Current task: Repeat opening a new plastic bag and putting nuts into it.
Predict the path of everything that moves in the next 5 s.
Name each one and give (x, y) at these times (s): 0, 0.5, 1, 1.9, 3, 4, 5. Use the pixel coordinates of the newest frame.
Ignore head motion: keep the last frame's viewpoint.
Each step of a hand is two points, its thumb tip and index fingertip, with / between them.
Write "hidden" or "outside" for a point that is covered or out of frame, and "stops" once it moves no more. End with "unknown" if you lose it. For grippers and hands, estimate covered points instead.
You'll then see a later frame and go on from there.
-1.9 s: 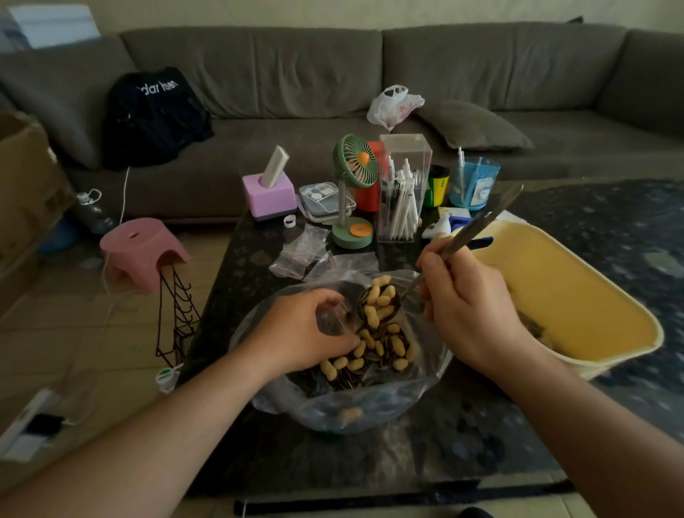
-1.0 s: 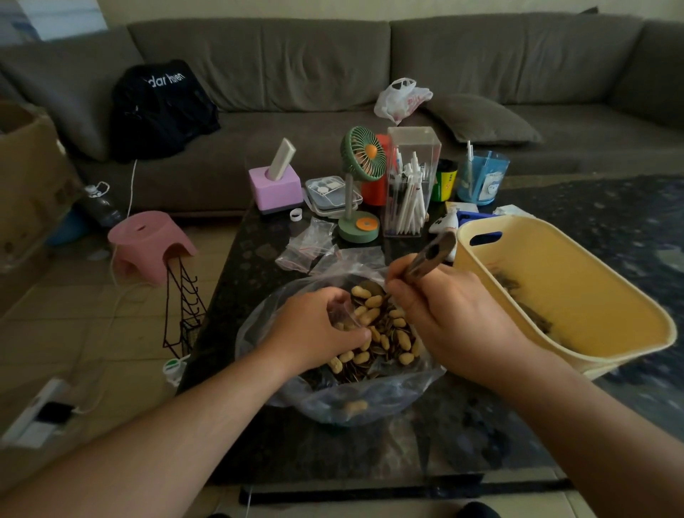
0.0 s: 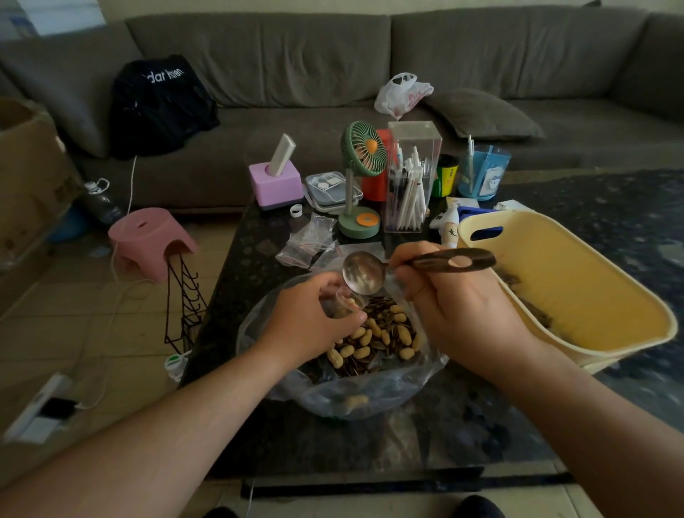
long metal spoon: (419, 264) (413, 291) (377, 318) (398, 281) (425, 259) (411, 291) (381, 374)
small clear zip bag: (342, 304) (322, 306) (326, 295) (322, 312) (325, 314) (328, 304) (342, 299)
left hand: (364, 316)/(352, 281) (332, 299)/(335, 303) (302, 268)/(316, 267) (310, 285)/(329, 291) (307, 288)/(326, 292) (308, 274)/(328, 281) (319, 273)/(334, 271)
right hand: (408, 261)/(396, 257) (399, 289)/(385, 278) (386, 336)/(356, 307) (381, 293)/(384, 314) (409, 263)/(410, 288) (397, 287)/(387, 301) (402, 351)/(358, 343)

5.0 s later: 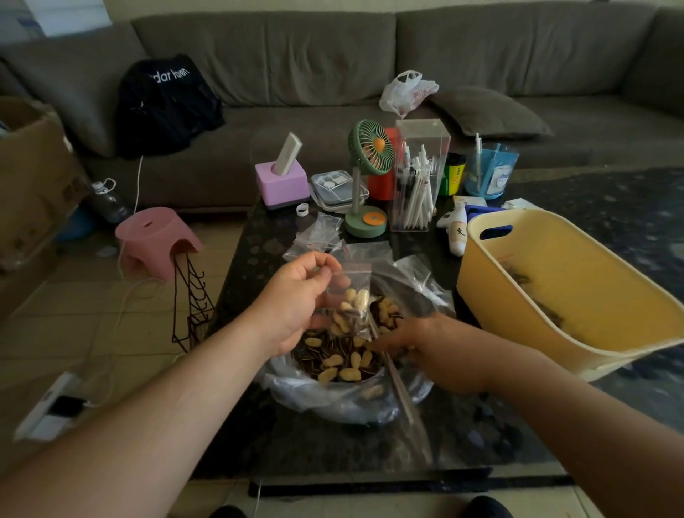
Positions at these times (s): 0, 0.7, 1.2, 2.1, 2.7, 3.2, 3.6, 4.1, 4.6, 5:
small clear zip bag: (352, 299) (377, 301) (367, 292) (367, 293) (364, 296) (366, 297) (367, 298) (368, 303) (368, 303) (373, 306)
left hand: (328, 272)/(343, 271) (356, 283)/(356, 274) (340, 269)/(345, 266) (342, 268)/(352, 268) (347, 267)/(352, 268) (357, 272)/(364, 270) (359, 273)/(368, 274) (364, 278)/(372, 280) (361, 276)/(369, 277) (368, 280)/(373, 277)
right hand: (412, 351)/(367, 343) (400, 275)/(398, 283) (390, 282)/(388, 276) (390, 273)/(389, 280) (380, 280)/(380, 284) (378, 278)/(380, 278) (377, 279)/(379, 276) (374, 281)/(377, 283) (377, 279)/(379, 284) (377, 288)/(382, 289)

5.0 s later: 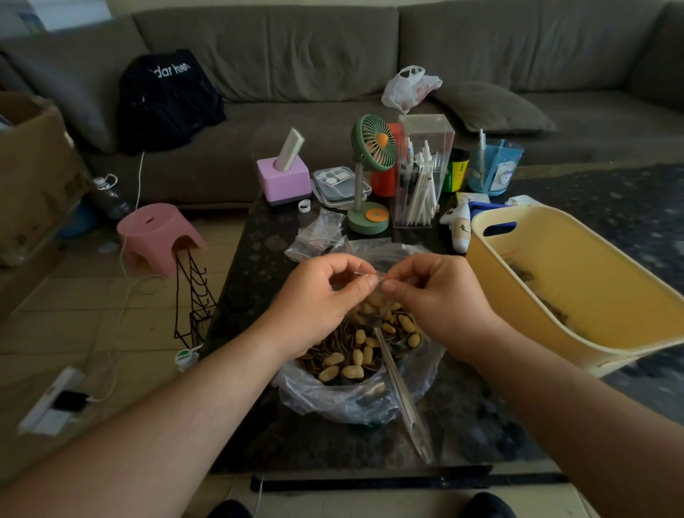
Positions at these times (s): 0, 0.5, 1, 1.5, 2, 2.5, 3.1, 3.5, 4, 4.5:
small clear zip bag: (376, 302) (371, 303) (378, 298) (450, 245) (590, 269) (558, 312) (563, 315) stops
large plastic bag of nuts and seeds: (357, 345) (357, 345) (357, 345) (357, 345) (357, 345) (357, 345) (357, 345) (366, 333) (356, 319) (374, 354)
yellow plastic basket: (575, 286) (575, 286) (575, 286) (575, 286) (556, 297) (579, 292) (571, 293) (574, 287) stops
left hand: (371, 276)/(376, 274) (367, 278)/(373, 274) (361, 273)/(373, 271) (433, 208)/(448, 211) (529, 283)/(522, 277) (556, 298)/(540, 283) (539, 266)/(523, 268) (415, 387)/(412, 356) (347, 312)/(364, 330) (378, 357)/(352, 376)
right hand: (380, 284)/(385, 285) (379, 278)/(380, 281) (390, 281)/(398, 283) (479, 204)/(448, 220) (571, 228)/(570, 246) (577, 326)/(557, 310) (541, 277)/(529, 273) (454, 258)/(445, 258) (395, 355)/(368, 348) (439, 360)/(401, 357)

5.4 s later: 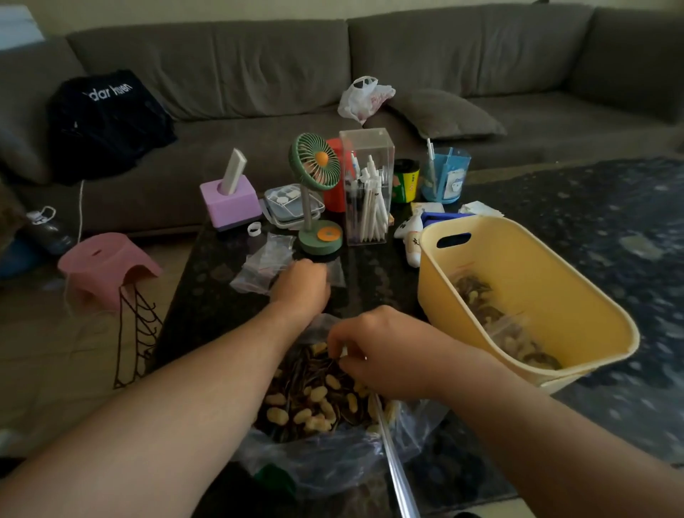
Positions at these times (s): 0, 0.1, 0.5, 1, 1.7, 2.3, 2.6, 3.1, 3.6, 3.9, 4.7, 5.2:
long metal spoon: (386, 433) (386, 433) (386, 433) (386, 433) (386, 433) (386, 433) (386, 433) (379, 448) (356, 331) (358, 329) (381, 310) (404, 300)
small clear zip bag: (331, 274) (335, 267) (296, 300) (307, 312) (305, 363) (302, 357) (299, 351) (275, 395) (275, 396) (270, 402) (323, 352) (299, 350)
left hand: (325, 282)/(321, 280) (327, 273)/(326, 277) (299, 272)/(305, 278) (313, 327)/(308, 334) (315, 342)/(300, 332) (334, 397)/(317, 329) (329, 372)/(321, 324) (305, 397)/(308, 374) (304, 384)/(308, 373) (300, 392)/(305, 376) (351, 324)/(349, 337) (321, 328)/(329, 324)
right hand: (341, 351)/(325, 349) (343, 347)/(327, 346) (303, 329)/(322, 302) (296, 346)/(299, 348) (321, 338)/(319, 336) (324, 337)/(320, 338) (323, 330)/(321, 335) (380, 409)/(357, 409) (358, 331)/(351, 326) (355, 327)/(364, 337) (369, 327)/(371, 340) (382, 313)/(377, 333)

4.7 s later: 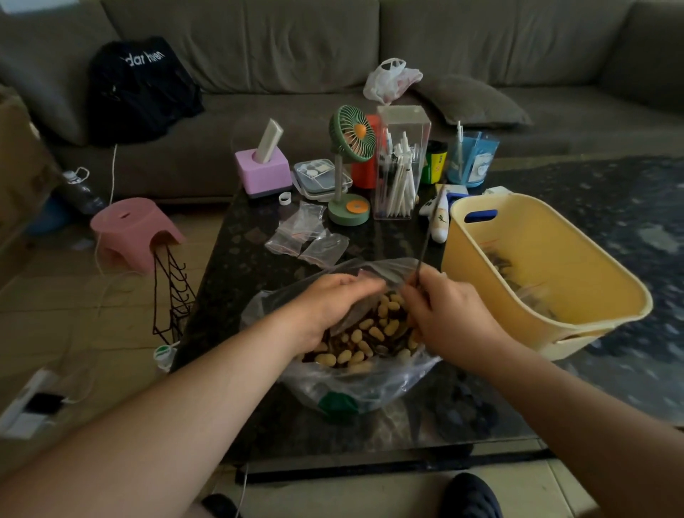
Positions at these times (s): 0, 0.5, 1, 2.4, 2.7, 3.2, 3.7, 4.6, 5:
long metal spoon: (420, 263) (443, 254) (468, 230) (383, 253) (410, 235) (399, 265) (403, 276) (383, 243) (406, 257)
small clear zip bag: (356, 305) (337, 300) (330, 304) (343, 302) (336, 299) (335, 319) (354, 313) (323, 299) (318, 293)
left hand: (385, 281)/(380, 294) (361, 279)/(363, 281) (352, 335)/(347, 281) (367, 313)/(341, 280) (361, 311)/(336, 277) (347, 298)/(332, 278) (353, 282)/(346, 275) (349, 320)/(334, 257) (340, 308)/(317, 245)
right hand: (403, 282)/(403, 294) (416, 271)/(410, 287) (436, 243)/(427, 258) (371, 257)/(371, 255) (391, 243)/(390, 246) (386, 280)/(393, 293) (382, 286)/(376, 296) (366, 250)/(363, 254) (375, 255)/(367, 249)

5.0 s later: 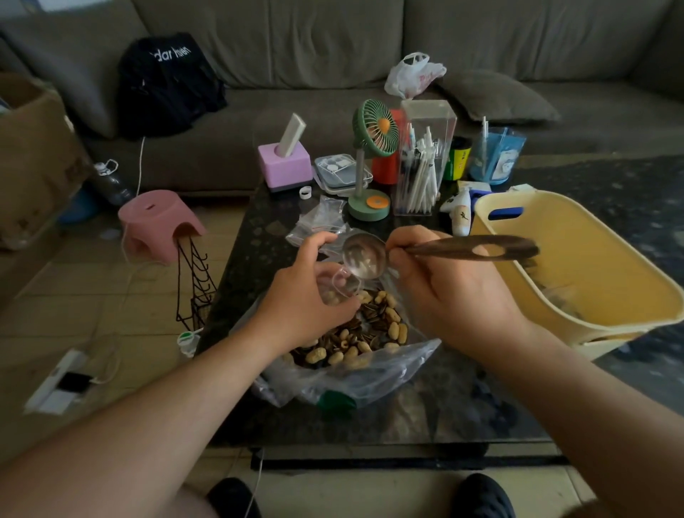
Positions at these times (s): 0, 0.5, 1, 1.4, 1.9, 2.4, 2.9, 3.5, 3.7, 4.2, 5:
long metal spoon: (433, 250) (421, 274) (420, 263) (441, 242) (435, 235) (470, 227) (417, 373) (427, 373) stops
small clear zip bag: (339, 285) (339, 267) (339, 280) (343, 282) (354, 285) (347, 281) (346, 279) (373, 287) (376, 285) (383, 276) (380, 276)
left hand: (360, 301)/(339, 238) (346, 268)/(316, 219) (361, 276)/(335, 233) (359, 292)/(343, 236) (373, 302)/(357, 236) (367, 289)/(350, 233) (338, 263)/(345, 265) (351, 264)/(361, 249) (358, 260)/(357, 242) (388, 298)/(384, 271) (384, 277)/(387, 257)
right hand: (399, 249)/(391, 243) (409, 283)/(396, 283) (393, 277)/(391, 291) (421, 251)/(414, 260) (412, 240)/(404, 242) (436, 231)/(426, 238) (404, 336)/(372, 320) (401, 291)/(394, 270) (386, 269)/(389, 269) (397, 264)/(390, 264) (406, 250)/(400, 257)

